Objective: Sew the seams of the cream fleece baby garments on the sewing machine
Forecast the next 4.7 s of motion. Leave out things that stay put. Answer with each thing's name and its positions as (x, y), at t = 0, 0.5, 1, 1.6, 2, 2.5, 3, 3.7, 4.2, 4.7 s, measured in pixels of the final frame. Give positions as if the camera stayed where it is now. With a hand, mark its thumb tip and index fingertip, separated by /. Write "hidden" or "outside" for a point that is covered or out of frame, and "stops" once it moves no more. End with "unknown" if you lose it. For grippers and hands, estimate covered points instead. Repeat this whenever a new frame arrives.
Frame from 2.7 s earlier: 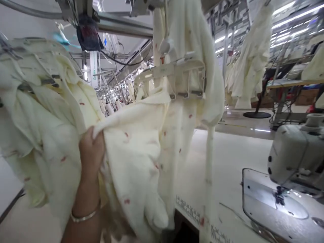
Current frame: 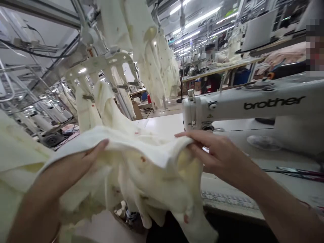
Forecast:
cream fleece baby garment: (137, 169) (134, 168) (147, 163) (148, 168) (130, 161) (139, 158) (149, 149) (159, 149) (157, 151) (161, 147)
right hand: (191, 142)/(176, 139) (175, 140)/(167, 141) (178, 142)/(176, 144) unknown

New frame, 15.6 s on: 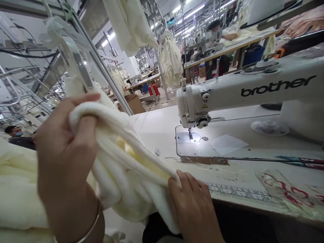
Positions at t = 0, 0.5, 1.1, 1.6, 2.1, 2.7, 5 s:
cream fleece baby garment: (127, 162) (140, 153) (143, 149) (138, 145) (146, 147) (151, 144) (148, 144)
right hand: (180, 189)/(169, 181) (203, 156)/(199, 162) (210, 177)/(207, 181) (212, 175)/(208, 174) (205, 164)/(204, 164) (206, 163)/(209, 161) (193, 133)/(196, 135)

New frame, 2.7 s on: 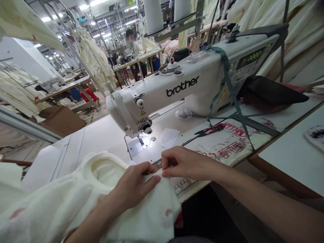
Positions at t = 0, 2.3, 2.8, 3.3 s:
cream fleece baby garment: (91, 199) (93, 186) (90, 184) (90, 181)
right hand: (165, 175)/(167, 173) (142, 140)/(146, 140) (149, 140)/(149, 141) (156, 148)/(148, 155)

